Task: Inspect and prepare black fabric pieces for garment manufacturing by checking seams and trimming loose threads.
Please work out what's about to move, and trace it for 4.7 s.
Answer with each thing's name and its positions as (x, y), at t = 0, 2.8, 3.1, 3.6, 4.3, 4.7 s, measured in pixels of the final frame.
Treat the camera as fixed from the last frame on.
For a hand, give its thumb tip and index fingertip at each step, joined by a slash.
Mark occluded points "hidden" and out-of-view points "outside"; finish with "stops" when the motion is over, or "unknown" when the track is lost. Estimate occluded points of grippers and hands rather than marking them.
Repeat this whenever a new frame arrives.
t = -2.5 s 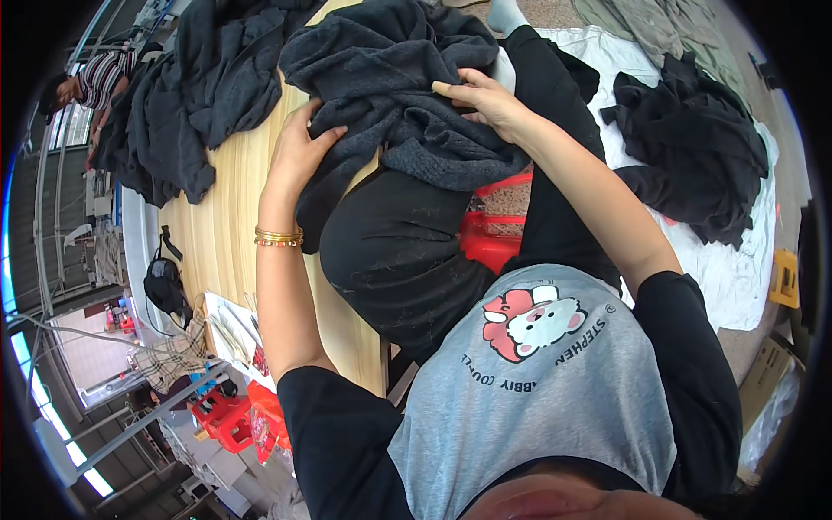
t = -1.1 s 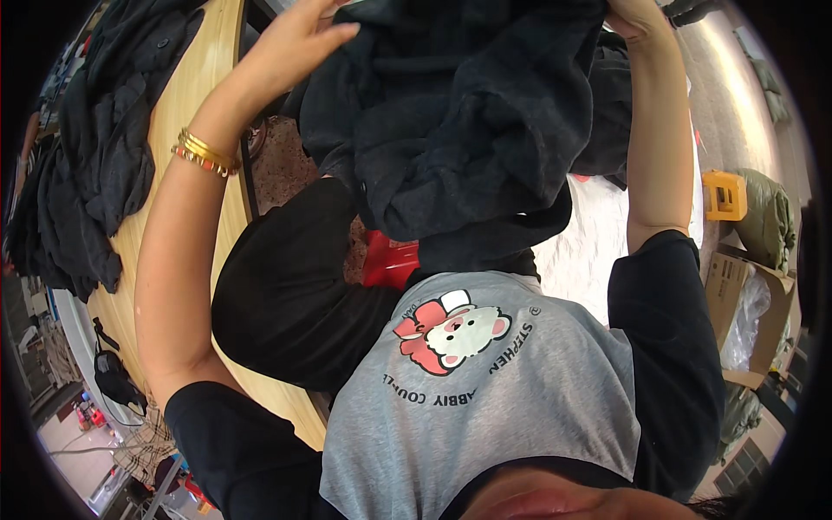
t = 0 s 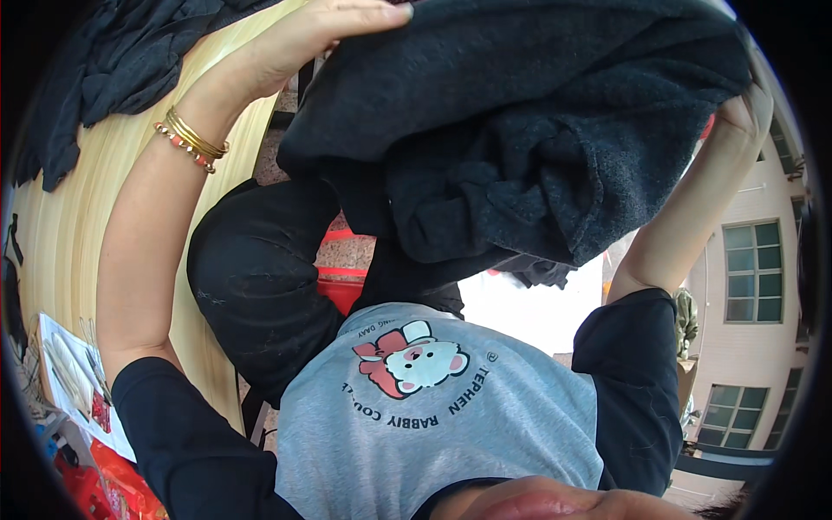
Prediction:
dark grey buttoned garment: (520, 130) (421, 104) (456, 146) (437, 138) (418, 135) (424, 158)

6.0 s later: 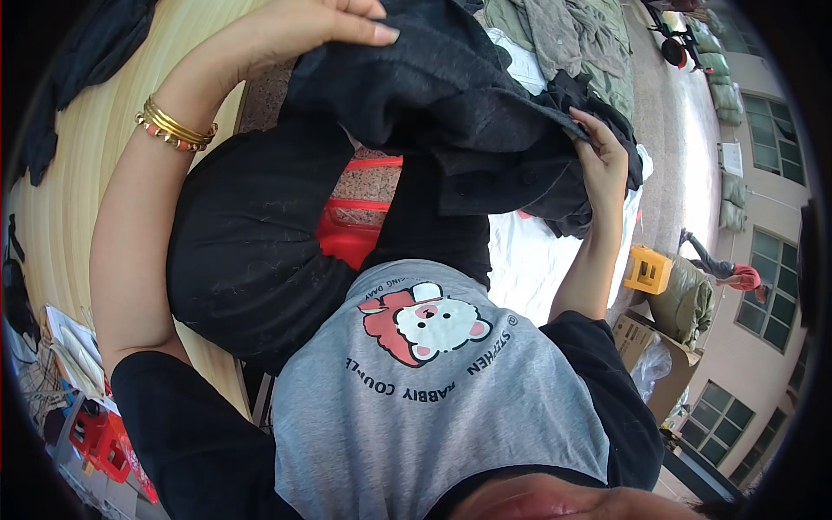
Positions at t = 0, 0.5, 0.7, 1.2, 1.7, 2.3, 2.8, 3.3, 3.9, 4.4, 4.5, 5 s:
dark grey buttoned garment: (449, 110) (459, 108) (464, 119) (450, 111) (446, 116) (442, 114) (438, 116) (443, 121) (480, 132) (472, 119) (500, 114) (490, 82)
left hand: (372, 63)/(361, 65) (467, 21)/(468, 25) (497, 36)/(502, 44) (501, 72)/(490, 42) (458, 60)/(445, 28) (447, 54)/(435, 23) (453, 56)/(447, 24) (462, 40)/(463, 29) (434, 85)/(411, 87) (429, 66)/(430, 71) (454, 54)/(461, 59) (480, 43)/(489, 37)
right hand: (577, 140)/(570, 113) (556, 170)/(552, 147) (537, 107)/(535, 83) (500, 75)/(505, 57) (475, 74)/(469, 49) (463, 65)/(462, 38) (466, 68)/(472, 34) (488, 78)/(482, 46) (558, 122)/(549, 105) (573, 155)/(566, 145) (612, 154)/(606, 137) (515, 102)/(528, 84)

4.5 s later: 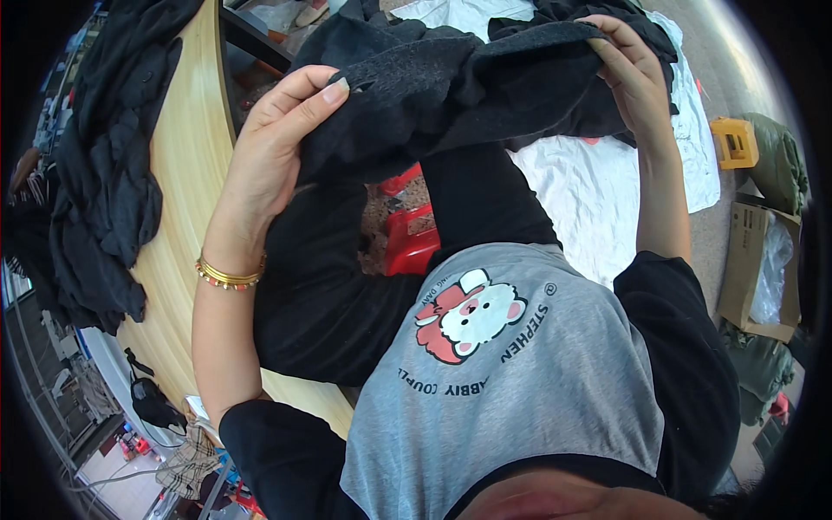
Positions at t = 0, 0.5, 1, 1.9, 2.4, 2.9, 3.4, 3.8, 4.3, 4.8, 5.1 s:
dark grey buttoned garment: (435, 91) (374, 91) (375, 84) (400, 119) (417, 138) (416, 141) (420, 143) (406, 138) (388, 122) (383, 113) (399, 110)
left hand: (336, 91)/(350, 86) (336, 72)/(346, 55) (380, 104)/(355, 71) (378, 108)/(367, 88) (380, 108)/(378, 95) (392, 106)/(377, 93) (387, 113)/(371, 100) (402, 104)/(391, 81) (363, 81)/(350, 73) (346, 130)/(338, 126) (313, 125)/(310, 133)
right hand: (590, 45)/(573, 30) (416, 83)/(401, 67) (401, 86)/(387, 74) (401, 107)/(388, 86) (402, 107)/(396, 85) (399, 104)/(393, 85) (405, 110)/(397, 87) (409, 101)/(407, 79) (418, 114)/(411, 82) (435, 125)/(442, 118) (526, 46)/(505, 28)

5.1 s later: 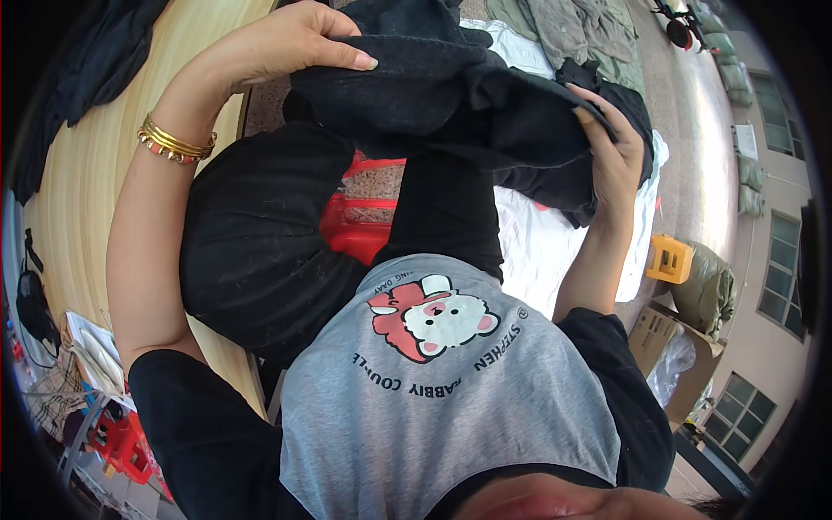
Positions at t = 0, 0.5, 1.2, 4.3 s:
dark grey buttoned garment: (449, 97) (438, 105) (448, 116) (600, 79)
dark grey buttoned garment: (91, 58) (91, 58) hidden (35, 216)
left hand: (363, 63)/(351, 70) (436, 50)/(424, 54) (476, 101)/(471, 74) (264, 133)/(272, 123)
right hand: (580, 111)/(572, 88) (528, 151)/(498, 122) (487, 97)/(493, 81) outside

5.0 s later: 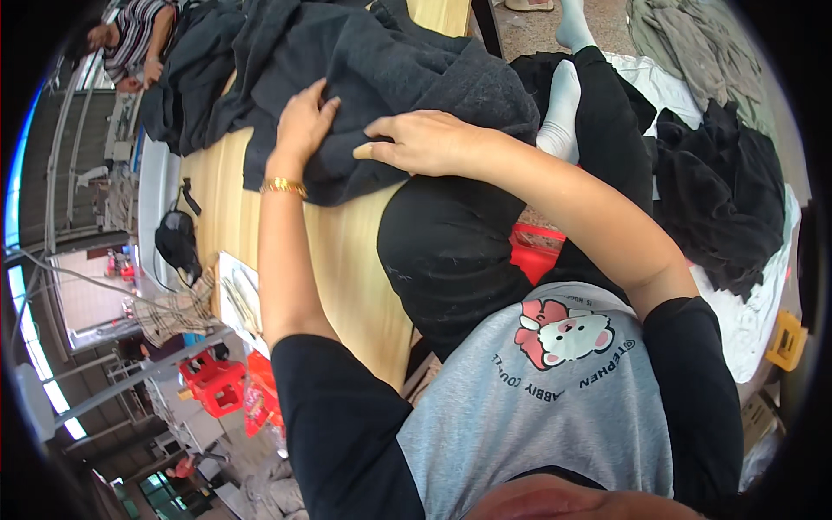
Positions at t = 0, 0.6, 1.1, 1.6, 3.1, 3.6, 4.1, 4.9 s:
dark grey buttoned garment: (383, 97) (408, 99) (583, 108) (551, 90) (636, 142) (630, 160) (621, 158) (657, 121)
left hand: (332, 100)/(320, 82) (339, 1)/outside (461, 26)/(484, 16) outside (678, 13)/(668, 13) (599, 72)/(603, 72) (544, 66)/(543, 66) (657, 79)/(652, 89)
right hand: (366, 152)/(377, 132) (606, 56)/(598, 41) unknown

